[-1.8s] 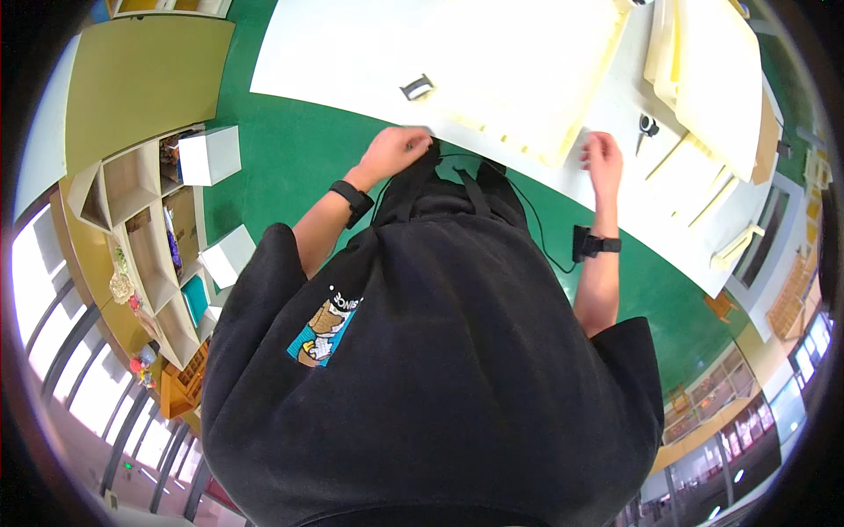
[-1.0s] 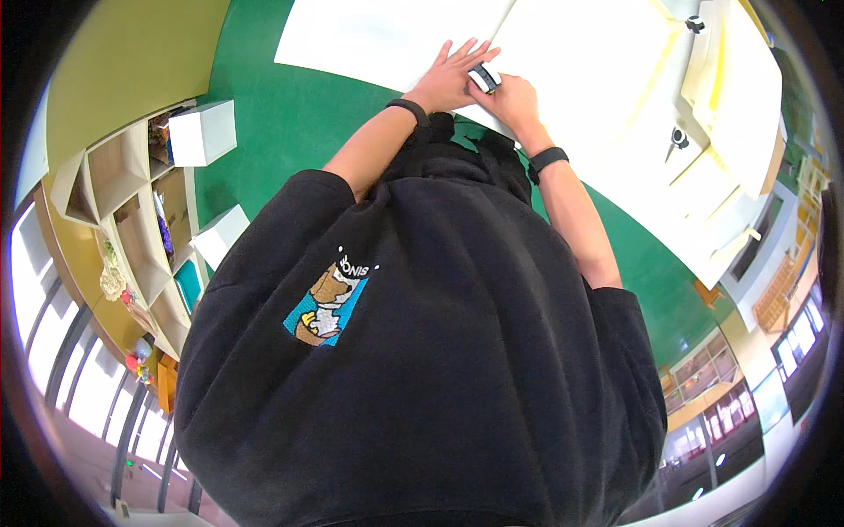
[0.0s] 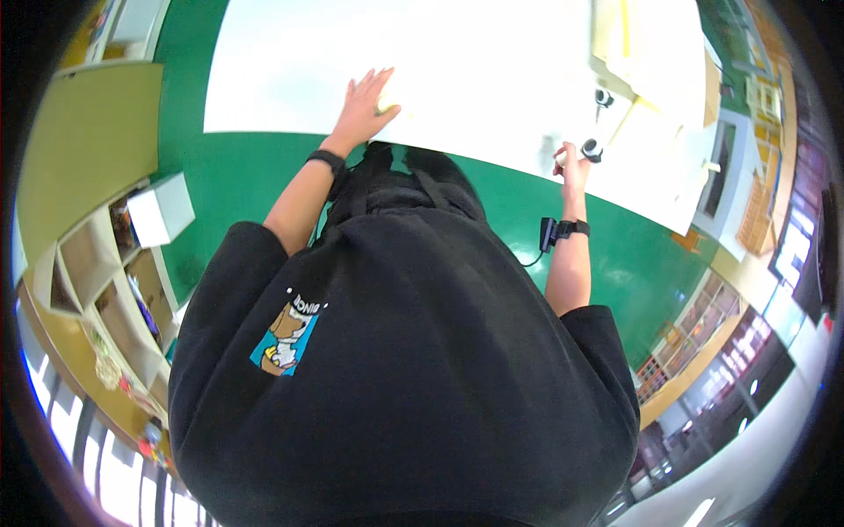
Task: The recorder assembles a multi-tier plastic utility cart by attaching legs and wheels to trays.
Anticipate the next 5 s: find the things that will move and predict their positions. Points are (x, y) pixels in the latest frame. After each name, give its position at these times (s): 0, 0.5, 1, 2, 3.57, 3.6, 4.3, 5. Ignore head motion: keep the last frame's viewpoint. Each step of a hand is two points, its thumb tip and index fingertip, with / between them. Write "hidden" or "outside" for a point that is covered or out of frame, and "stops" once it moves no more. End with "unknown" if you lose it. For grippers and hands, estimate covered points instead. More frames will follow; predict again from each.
cream plastic tray: (481, 66) (491, 65) (432, 51) (396, 58) (399, 54) (400, 56) (403, 64) (399, 69)
black and white caster wheel with cream stem: (588, 152) (584, 108) stops
black and white caster wheel with cream stem: outside outside (575, 3) (525, 116) (530, 134) (529, 134) (521, 144) (524, 147)
black and white caster wheel with cream stem: hidden hidden hidden outside (558, 11) stops
left hand: (401, 104)/(392, 65) (383, 74)/(366, 57) (305, 75)/(295, 65) outside/(288, 2) (480, 127)/(509, 103) (480, 127)/(509, 103) (474, 137)/(509, 113) (471, 143)/(509, 116)
right hand: (567, 138)/(559, 147) (575, 113)/(588, 119) (543, 95)/(540, 102) (494, 122)/(501, 135) (506, 118)/(512, 113) (506, 118)/(511, 113) (502, 128)/(506, 123) (499, 127)/(519, 138)

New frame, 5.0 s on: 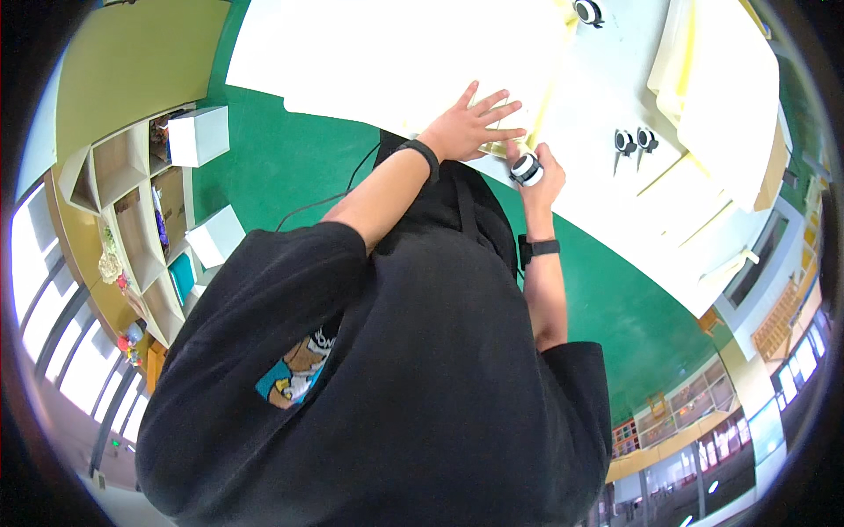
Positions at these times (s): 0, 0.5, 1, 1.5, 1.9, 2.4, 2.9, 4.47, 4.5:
cream plastic tray: (425, 55) (432, 46) (428, 57) (430, 44) (406, 40) (415, 31) (417, 21) (408, 34) (404, 33)
black and white caster wheel with cream stem: (526, 169) (525, 176) (597, 142) (613, 106) (619, 94) stops
black and white caster wheel with cream stem: (587, 12) (587, 12) (587, 12) (587, 12) (587, 12) (574, 9) (574, 8) (633, 99) (633, 99)
left hand: (481, 150)/(527, 130) (476, 155)/(526, 131) (478, 153)/(525, 129) (469, 147)/(512, 130) (463, 139)/(494, 117) (524, 61)/(529, 25) (520, 62)/(527, 29) (269, 81)/(259, 72) (267, 81)/(257, 73)
right hand: (511, 140)/(533, 156) (516, 153)/(532, 159) (578, 145)/(579, 148) (603, 118)/(618, 111) (570, 64)/(580, 71) (543, 8)/(555, 29) (546, 13)/(560, 19) (528, 128)/(524, 130) (513, 127)/(507, 131)

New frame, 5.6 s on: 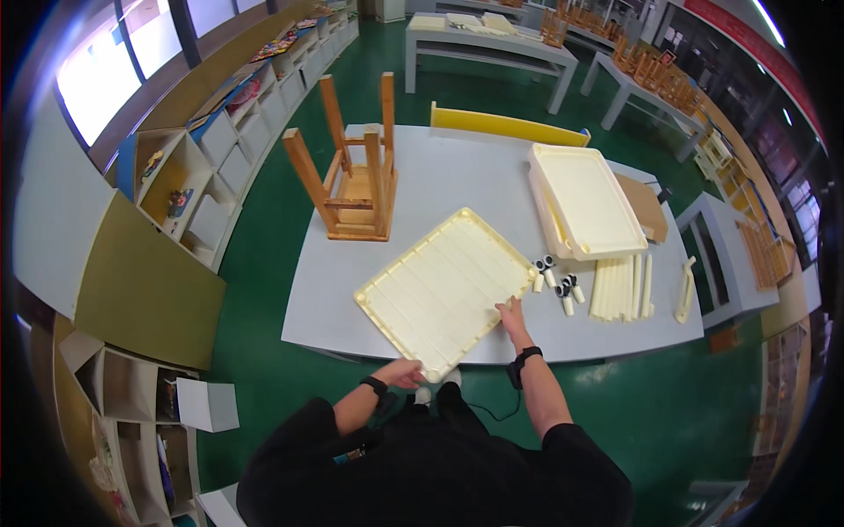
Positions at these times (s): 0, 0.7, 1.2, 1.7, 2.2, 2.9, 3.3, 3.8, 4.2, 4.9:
cream plastic tray: (446, 290) (487, 274) (489, 265) (489, 265) (489, 265) hidden hidden hidden hidden hidden
left hand: (421, 364)/(421, 375) (504, 349)/(511, 361) (557, 404)/(551, 410) (589, 393)/(583, 395) (612, 382)/(605, 384) (677, 378)/(673, 377) (674, 337)/(672, 341) (694, 285)/(690, 288) (677, 243)/(675, 245) (661, 219)/(659, 221)
right hand: (495, 301)/(512, 290) (514, 335)/(522, 322) (569, 446)/(559, 451) (594, 487)/(588, 485) (624, 478)/(615, 480) (671, 450)/(665, 456) (729, 358)/(726, 361) (728, 290)/(725, 292) (714, 251)/(712, 254) (680, 187)/(683, 193)

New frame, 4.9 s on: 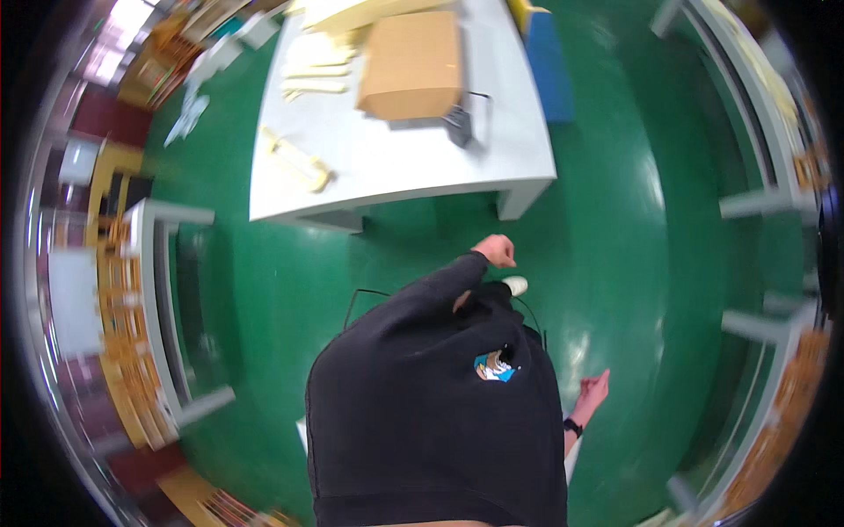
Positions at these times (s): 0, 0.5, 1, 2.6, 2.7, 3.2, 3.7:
left hand: (512, 261)/(508, 258) (433, 297)/(430, 307) (349, 341)/(358, 347) (252, 449)/(255, 446) (256, 452)/(259, 449) (279, 448)/(282, 443) (264, 451)/(267, 448)
right hand: (609, 368)/(597, 378) (568, 224)/(574, 235) (386, 247)/(398, 250) (212, 401)/(215, 397) (205, 404)/(207, 399) (176, 405)/(171, 398) (174, 398)/(176, 398)

